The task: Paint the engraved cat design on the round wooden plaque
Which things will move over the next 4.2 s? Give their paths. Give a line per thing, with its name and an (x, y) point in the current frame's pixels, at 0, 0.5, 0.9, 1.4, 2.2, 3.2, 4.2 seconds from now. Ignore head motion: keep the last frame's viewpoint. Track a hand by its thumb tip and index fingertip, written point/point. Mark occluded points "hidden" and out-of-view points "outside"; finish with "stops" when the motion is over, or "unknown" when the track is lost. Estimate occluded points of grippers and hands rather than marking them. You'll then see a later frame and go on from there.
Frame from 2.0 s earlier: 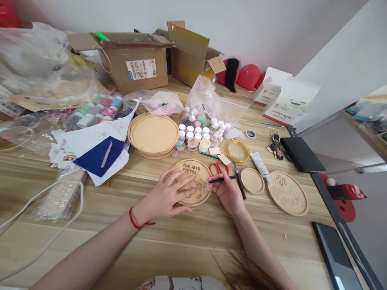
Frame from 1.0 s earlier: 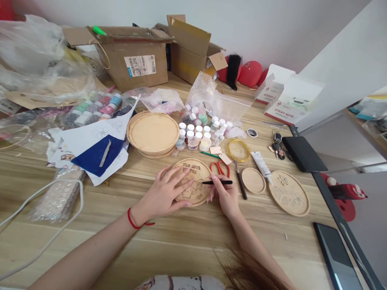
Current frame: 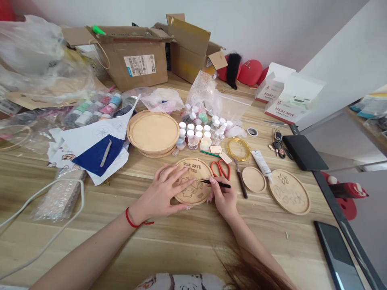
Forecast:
black tweezers: (216, 184) (227, 180) (227, 179) (229, 179) (225, 174) (205, 163) (201, 163)
left hand: (188, 206)/(195, 181) (188, 206)/(195, 177) (187, 207)/(186, 166) (185, 206)/(184, 165) (181, 189)/(179, 162) (176, 183)/(179, 167) (177, 185)/(179, 167)
right hand: (210, 181)/(207, 182) (227, 174)/(221, 177) (227, 173)/(221, 178) (228, 172)/(221, 177) (218, 171)/(217, 170) (200, 163)/(198, 163) (199, 162)/(197, 166)

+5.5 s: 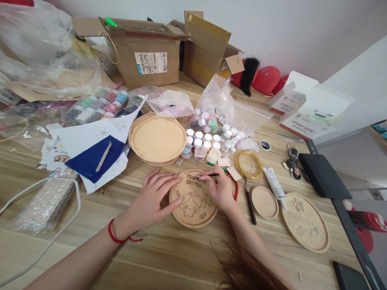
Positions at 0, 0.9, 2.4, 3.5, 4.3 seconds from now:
black tweezers: (208, 176) (209, 176) (213, 176) (222, 198) (202, 198)
small wooden tag: (234, 173) (234, 173) (234, 173) (210, 177) (195, 181)
right hand: (205, 175)/(202, 179) (206, 175)/(204, 178) (211, 174)/(210, 178) (221, 193)/(207, 179) (196, 199)/(193, 175)

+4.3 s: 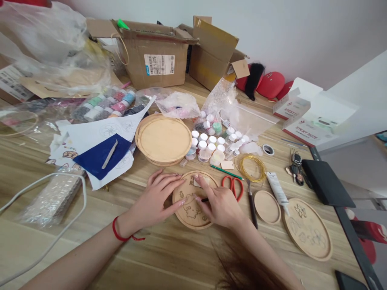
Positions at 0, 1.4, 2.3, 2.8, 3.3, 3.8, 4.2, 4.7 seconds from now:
black tweezers: (205, 200) (218, 195) (216, 200) (220, 203) (241, 205) (262, 225) (255, 225) (245, 214)
small wooden tag: (198, 182) (207, 178) (204, 183) (209, 186) (227, 180) (236, 195) stops
left hand: (183, 201)/(186, 181) (183, 201)/(188, 181) (181, 201)/(187, 180) (182, 201)/(186, 181) (182, 200)/(187, 180) (179, 194)/(182, 178) (176, 191)/(180, 182) (172, 185)/(176, 175)
right hand: (199, 200)/(197, 176) (211, 186)/(213, 165) (209, 193)/(202, 178) (215, 196)/(212, 175) (237, 198)/(229, 182) (250, 212)/(246, 195) (281, 219)/(244, 209) (241, 209)/(238, 207)

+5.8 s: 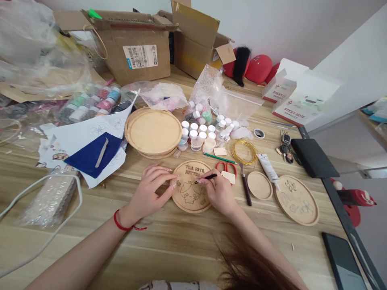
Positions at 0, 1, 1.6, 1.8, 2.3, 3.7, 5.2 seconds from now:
black tweezers: (207, 178) (200, 198) (210, 177) (207, 179) (202, 191) (207, 181) (206, 181)
right hand: (202, 178)/(202, 180) (197, 194)/(191, 199) (205, 178)/(206, 179) (202, 179)/(201, 181) (198, 188)/(193, 194) (204, 180)/(203, 183) (202, 181)/(201, 184)

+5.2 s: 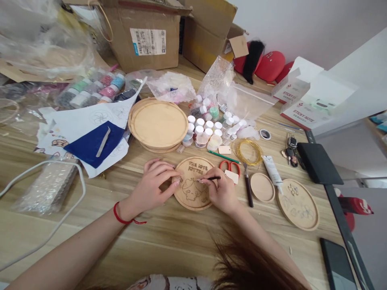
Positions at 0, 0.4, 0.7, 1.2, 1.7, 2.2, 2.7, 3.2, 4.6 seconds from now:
black tweezers: (209, 179) (208, 182) (204, 195) (216, 178) (210, 173) (210, 171) (208, 171) (207, 175) (197, 206)
right hand: (205, 179)/(205, 182) (204, 180)/(202, 185) (202, 191)/(196, 197) (209, 177)/(209, 177) (206, 173)/(206, 175) (204, 170)/(206, 174) (205, 172)/(205, 175) (205, 175)/(203, 179) (196, 196)/(190, 202)

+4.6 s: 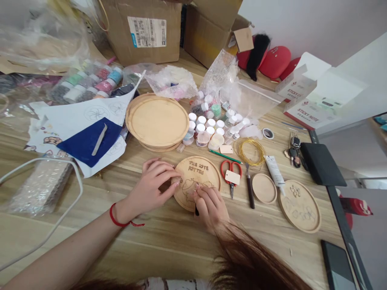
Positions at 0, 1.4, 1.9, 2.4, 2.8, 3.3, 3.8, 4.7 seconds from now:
black tweezers: (197, 208) (216, 180) (215, 181) (232, 186) (230, 188) (224, 191) stops
left hand: (177, 181)/(182, 178) (177, 181)/(181, 178) (177, 181)/(181, 177) (185, 193)/(192, 178) (195, 212)/(205, 181) (193, 212)/(206, 182) (193, 211)/(205, 184) (195, 214)/(202, 170)
right hand: (196, 197)/(190, 203) (210, 180)/(211, 181) (210, 180)/(209, 183) (225, 184)/(226, 185) (225, 186)/(226, 186) (218, 191)/(217, 189) stops

